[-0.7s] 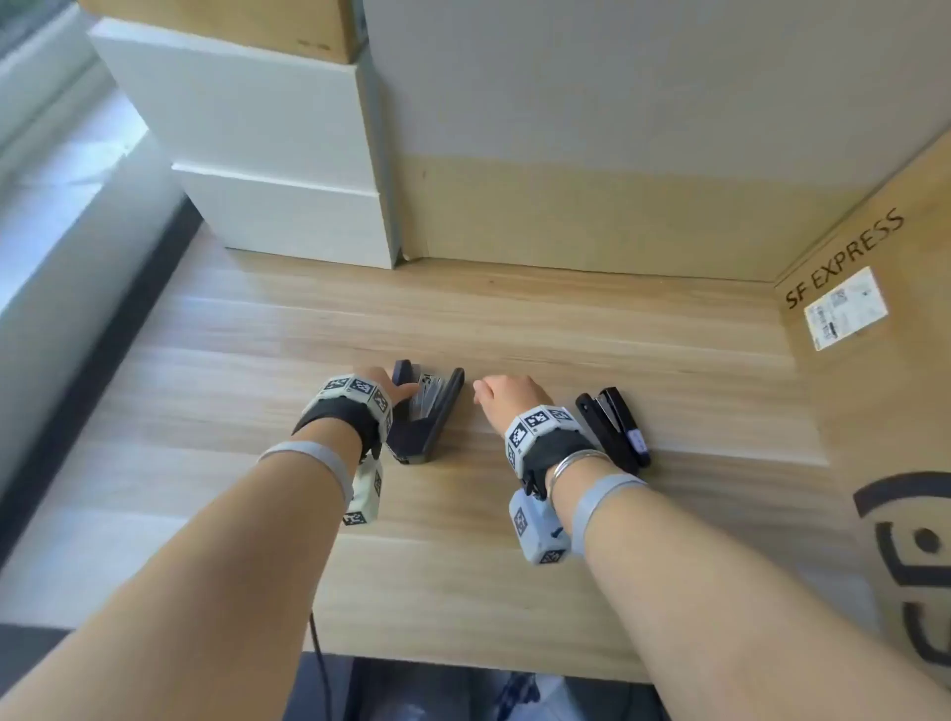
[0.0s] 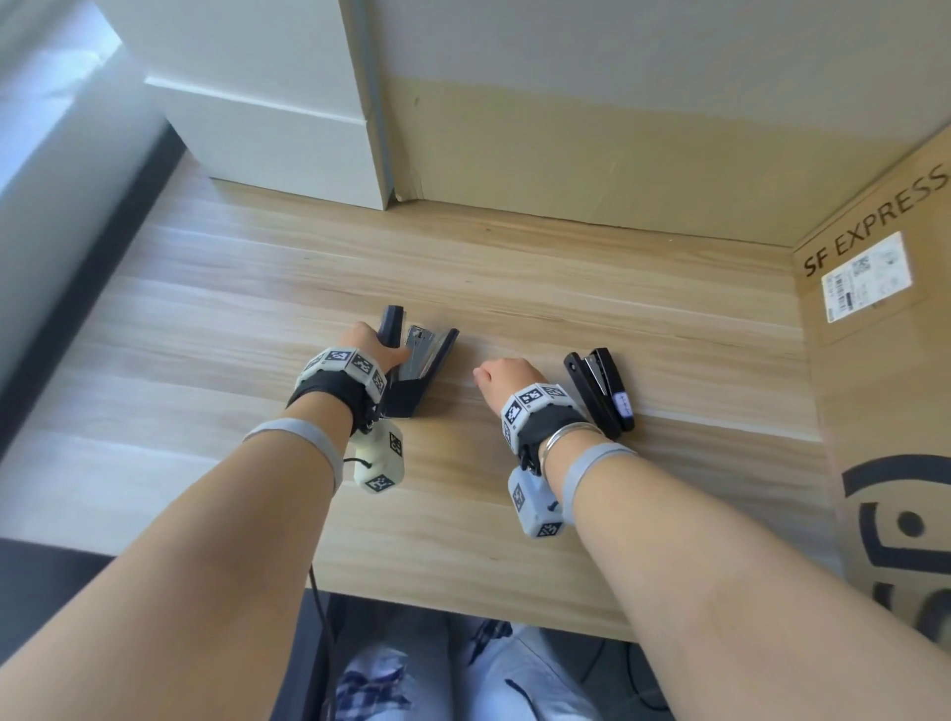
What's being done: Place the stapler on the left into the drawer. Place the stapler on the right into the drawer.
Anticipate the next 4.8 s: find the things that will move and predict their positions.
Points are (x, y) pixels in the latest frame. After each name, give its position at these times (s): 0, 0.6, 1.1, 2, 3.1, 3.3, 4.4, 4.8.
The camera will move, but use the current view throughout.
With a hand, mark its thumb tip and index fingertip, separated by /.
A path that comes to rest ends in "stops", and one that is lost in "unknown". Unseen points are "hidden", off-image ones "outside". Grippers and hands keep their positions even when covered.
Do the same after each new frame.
large black and gray stapler: (413, 361) (303, 418) (78, 609) (181, 596) hidden hidden hidden hidden
small black stapler: (600, 391) (600, 391) (600, 391) (600, 391) (600, 391) (600, 391) (568, 377) (427, 408)
left hand: (409, 348)/(374, 348) (300, 409)/(274, 397) (54, 638)/(32, 625) (185, 613)/(155, 613) (156, 611)/(143, 626) (165, 555)/(164, 552) (383, 403)/(378, 401) (324, 439)/(321, 438)
right hand: (489, 365)/(492, 392) (413, 400)/(420, 405) (288, 478)/(276, 448) (265, 489)/(262, 438) (279, 500)/(267, 457) (324, 480)/(318, 447) (562, 412)/(598, 359) (430, 441)/(455, 392)

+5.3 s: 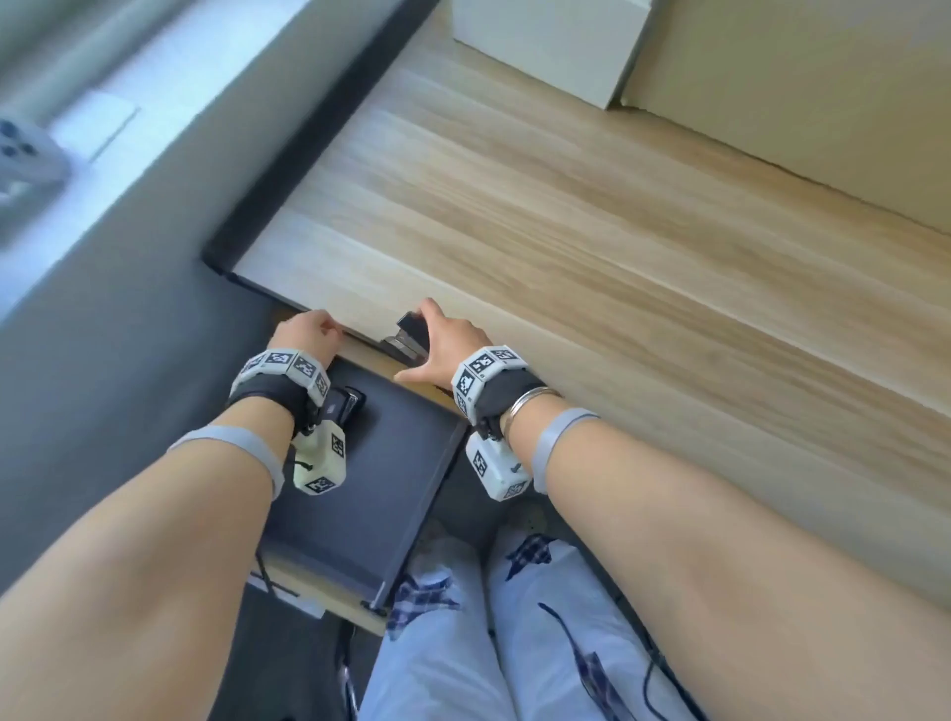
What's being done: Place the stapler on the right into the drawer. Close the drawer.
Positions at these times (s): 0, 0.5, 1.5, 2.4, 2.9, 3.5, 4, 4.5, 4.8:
small black stapler: (409, 339) (358, 422) (384, 448) (375, 449) (375, 449) (375, 449) hidden hidden hidden
gray drawer with wooden front: (364, 488) (364, 488) (364, 488) (364, 488) (338, 489) (350, 452) (368, 404) (376, 380) (375, 373)
left hand: (327, 331)/(340, 336) (282, 408)/(299, 413) (326, 411)/(328, 421) (261, 477)/(267, 480) (259, 595)/(256, 570) (305, 527)/(293, 536) (372, 414)/(352, 429) (400, 375)/(374, 388) (401, 373)/(382, 386)
right hand: (393, 379)/(419, 323) (369, 445)/(370, 406) (380, 439)/(409, 428) (403, 320)/(389, 328) (473, 324)/(466, 284) (466, 323)/(462, 281) stops

